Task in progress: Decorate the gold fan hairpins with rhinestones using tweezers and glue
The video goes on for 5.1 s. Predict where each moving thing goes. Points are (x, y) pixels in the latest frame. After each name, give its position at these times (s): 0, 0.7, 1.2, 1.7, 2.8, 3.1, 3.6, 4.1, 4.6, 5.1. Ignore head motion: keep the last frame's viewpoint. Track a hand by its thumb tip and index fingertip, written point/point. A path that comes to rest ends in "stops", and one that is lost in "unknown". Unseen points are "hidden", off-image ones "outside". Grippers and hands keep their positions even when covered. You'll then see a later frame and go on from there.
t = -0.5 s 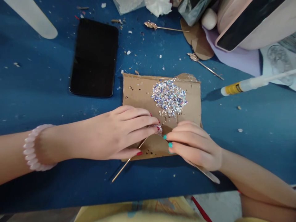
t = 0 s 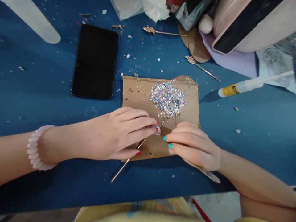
gold fan hairpin with pink rhinestones: (157, 129) (153, 129) (151, 129) (151, 129) (152, 129) stops
metal tweezers: (196, 166) (222, 112) (214, 106) (207, 109) (204, 111) (204, 111) (212, 124) (201, 140) (201, 141) (200, 139)
left hand: (142, 150)/(155, 131) (138, 147)/(156, 133) (135, 144)/(154, 134) (135, 143)/(154, 134) (137, 144)/(155, 134) (137, 144)/(154, 134) (138, 143)/(154, 130) (139, 145)/(153, 125) (138, 146)/(154, 127) (138, 146)/(154, 128)
right hand: (169, 149)/(169, 152) (201, 110)/(201, 111) (196, 105)/(193, 106) (194, 107)/(191, 110) (192, 109)/(189, 112) (192, 109)/(189, 112) (192, 118)/(191, 123) (185, 132)/(181, 139) (185, 134)/(180, 139) (183, 131)/(180, 138)

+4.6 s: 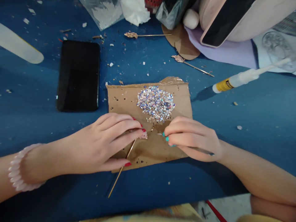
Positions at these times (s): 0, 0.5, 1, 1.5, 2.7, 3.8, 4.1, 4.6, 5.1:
metal tweezers: (190, 147) (189, 144) (189, 146) (190, 153) (191, 146) (176, 164) (176, 167) stops
left hand: (129, 155)/(143, 133) (129, 155)/(144, 134) (129, 155)/(143, 134) (129, 154)/(143, 133) (129, 154)/(143, 134) (135, 158)/(143, 133) stops
right hand: (174, 139)/(168, 145) (172, 136)/(168, 145) (172, 138)/(168, 146) (170, 143)/(166, 151) (174, 141)/(171, 145) (157, 148)/(152, 154) (156, 149)/(152, 155) (156, 154)/(153, 157) (156, 152)/(152, 156)

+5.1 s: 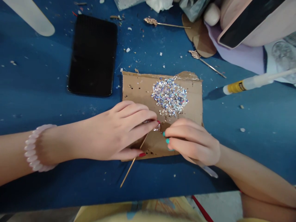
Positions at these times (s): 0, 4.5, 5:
gold fan hairpin with pink rhinestones: (157, 128) (134, 157) (134, 157)
metal tweezers: (193, 160) (114, 129) (117, 133)
right hand: (171, 144)/(167, 147) (102, 137)/(105, 134) (102, 139)/(107, 136)

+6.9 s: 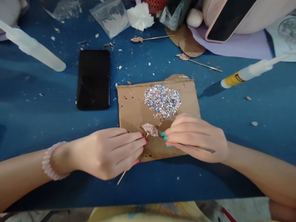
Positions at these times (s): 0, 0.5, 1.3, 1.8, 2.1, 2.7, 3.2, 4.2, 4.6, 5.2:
metal tweezers: (187, 145) (189, 141) (190, 143) (189, 140) (188, 142) (187, 144) (192, 133) (191, 109) stops
right hand: (168, 142)/(167, 144) (170, 137)/(169, 140) (170, 142)/(167, 144) (170, 138)/(168, 140) (170, 137)/(166, 141) (171, 135)/(167, 141) (171, 132)/(172, 132) (179, 108)/(173, 112) stops

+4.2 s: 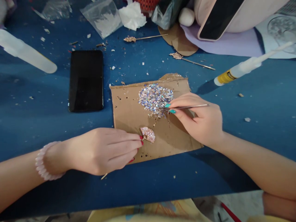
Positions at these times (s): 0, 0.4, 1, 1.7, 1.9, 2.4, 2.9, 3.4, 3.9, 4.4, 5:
metal tweezers: (184, 107) (184, 108) (184, 107) (186, 114) (183, 122) (180, 128) (178, 127) (180, 128) (179, 130) (180, 145) (179, 152)
left hand: (131, 158)/(132, 153) (131, 159)/(133, 153) (130, 158)/(133, 153) (131, 157)/(133, 153) (132, 156)/(134, 152) (133, 156)/(135, 152) (132, 156)/(136, 152) (132, 155)/(136, 152) (133, 157)/(136, 153) (133, 152)/(136, 149) (133, 152)/(136, 149)
right hand: (173, 107)/(166, 111) (173, 106)/(167, 111) (172, 107)/(166, 112) (172, 113)/(165, 120) (168, 119)/(165, 126) (165, 127)/(163, 131) (164, 126)/(163, 130) (164, 128)/(162, 133) (163, 129)/(161, 135) (163, 145)/(162, 148) (164, 148)/(159, 153)

